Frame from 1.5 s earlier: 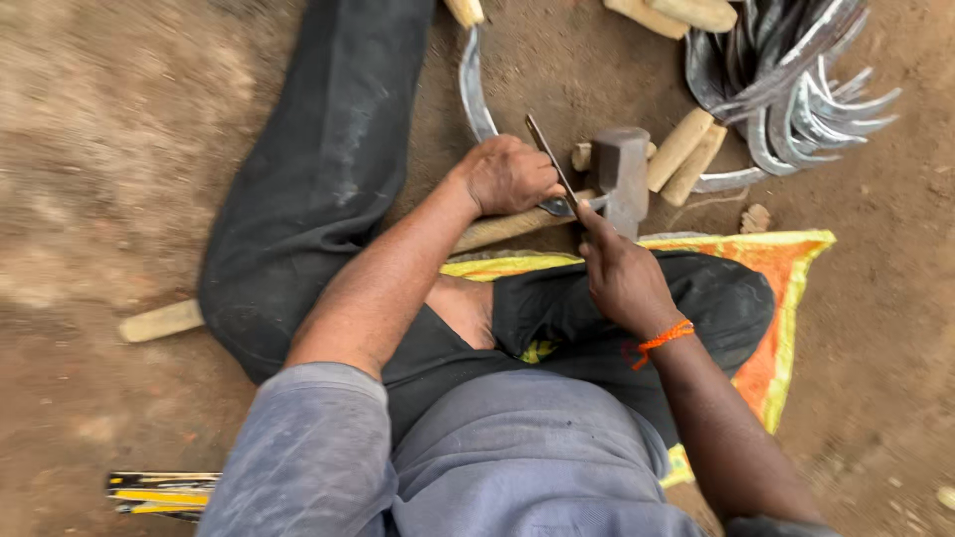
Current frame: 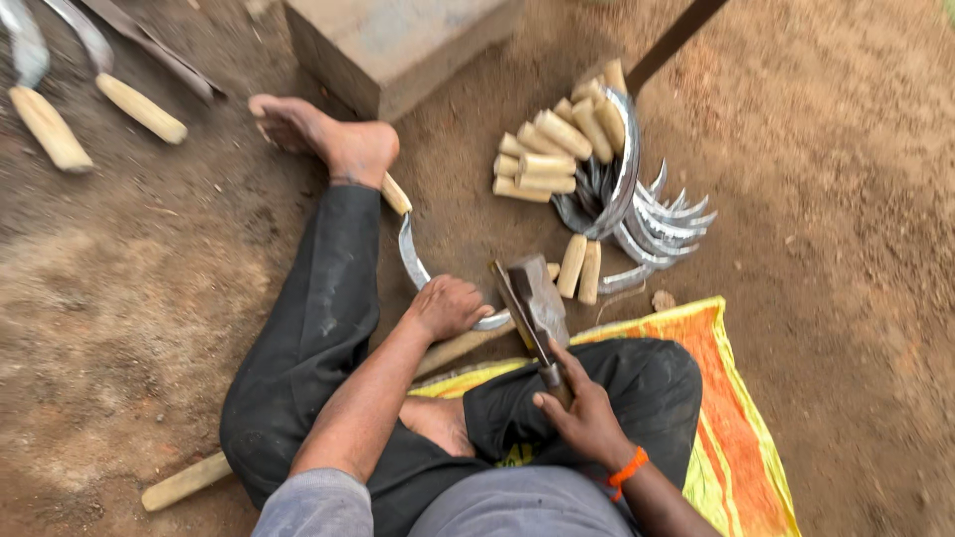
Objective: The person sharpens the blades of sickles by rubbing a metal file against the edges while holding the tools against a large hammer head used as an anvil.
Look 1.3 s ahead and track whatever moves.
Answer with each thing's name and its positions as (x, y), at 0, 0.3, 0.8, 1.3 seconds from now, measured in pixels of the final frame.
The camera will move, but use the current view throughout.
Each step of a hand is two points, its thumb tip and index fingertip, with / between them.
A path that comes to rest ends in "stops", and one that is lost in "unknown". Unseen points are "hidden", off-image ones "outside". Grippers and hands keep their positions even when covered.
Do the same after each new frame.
flat metal file with handle: (528, 327) (663, 292) (552, 354) (552, 281)
left hand: (490, 313)/(468, 311) (459, 311)/(447, 300) (352, 164)/(263, 160) (290, 327)/(208, 307)
right hand: (553, 394)/(569, 338) (597, 365)/(631, 326) (530, 334)/(546, 315) (516, 330)/(523, 305)

